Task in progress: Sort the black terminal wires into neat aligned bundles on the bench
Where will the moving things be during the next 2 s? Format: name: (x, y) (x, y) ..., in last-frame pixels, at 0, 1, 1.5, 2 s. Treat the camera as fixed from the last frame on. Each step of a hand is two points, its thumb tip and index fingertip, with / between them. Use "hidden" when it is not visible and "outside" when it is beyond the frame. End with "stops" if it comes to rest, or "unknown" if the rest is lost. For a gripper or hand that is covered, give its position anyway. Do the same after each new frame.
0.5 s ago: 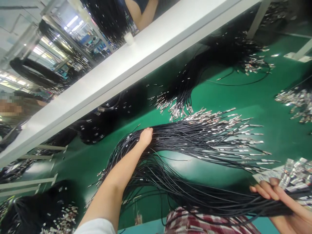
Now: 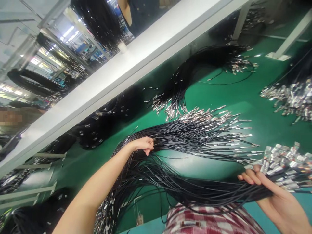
slim bundle of black terminal wires: (188, 190) (182, 193) (192, 190) (187, 184)
single black terminal wire: (152, 151) (200, 169) (214, 159) (233, 183)
left hand: (154, 147)/(152, 147) (216, 184)/(209, 186) (237, 170)/(224, 178) (228, 195)/(226, 200)
right hand: (255, 172)/(255, 171) (263, 176)/(257, 172) (266, 173)/(259, 169) (267, 173)/(259, 166)

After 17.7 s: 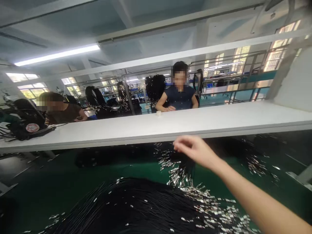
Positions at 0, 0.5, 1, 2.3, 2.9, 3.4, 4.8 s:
small roll of clear tape: (159, 114) (156, 116) (172, 198) outside outside outside outside
right hand: (176, 145)/(174, 148) (161, 117)/(157, 118) (185, 199)/(189, 202) outside outside outside outside

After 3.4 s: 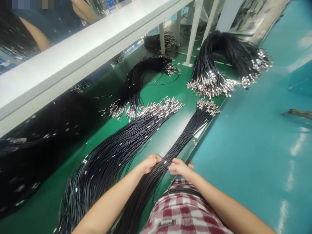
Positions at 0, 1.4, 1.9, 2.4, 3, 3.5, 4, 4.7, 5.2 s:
slim bundle of black terminal wires: (162, 165) (164, 174) (166, 172) (163, 173) (171, 167) (171, 172) (172, 172) (176, 170) (176, 169)
small roll of clear tape: (171, 168) (160, 153) (160, 156) (159, 159) (186, 177) (173, 168) (160, 159) (185, 177) (173, 166)
left hand: (164, 161)/(161, 163) (168, 162)/(167, 163) (170, 164)/(167, 166) (167, 162)/(165, 164) (167, 161)/(167, 163) (169, 162)/(169, 164) (160, 156)/(159, 159) (172, 163)/(171, 166) (171, 164)/(172, 166)
right hand: (171, 171)/(167, 165) (164, 163)/(158, 162) unknown

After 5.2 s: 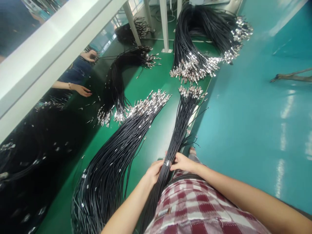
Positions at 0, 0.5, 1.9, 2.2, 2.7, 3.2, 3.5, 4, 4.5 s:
small roll of clear tape: (168, 162) (155, 155) hidden (158, 158) (169, 163) (173, 164) (176, 164) (182, 172) hidden
left hand: (168, 159)/(169, 161) (157, 151)/(159, 152) (171, 157)/(171, 162) (157, 151)/(159, 150) (165, 160)/(167, 155) (173, 155)/(175, 164) (171, 154)/(174, 163) (175, 158)/(173, 164) (179, 162)/(174, 162)
right hand: (170, 169)/(165, 160) (167, 154)/(168, 156) (170, 175)/(166, 159) (168, 166)/(163, 158) (166, 154)/(166, 161) (170, 160)/(175, 158) (175, 168)/(175, 166) (175, 166)/(176, 172) (178, 162)/(177, 166)

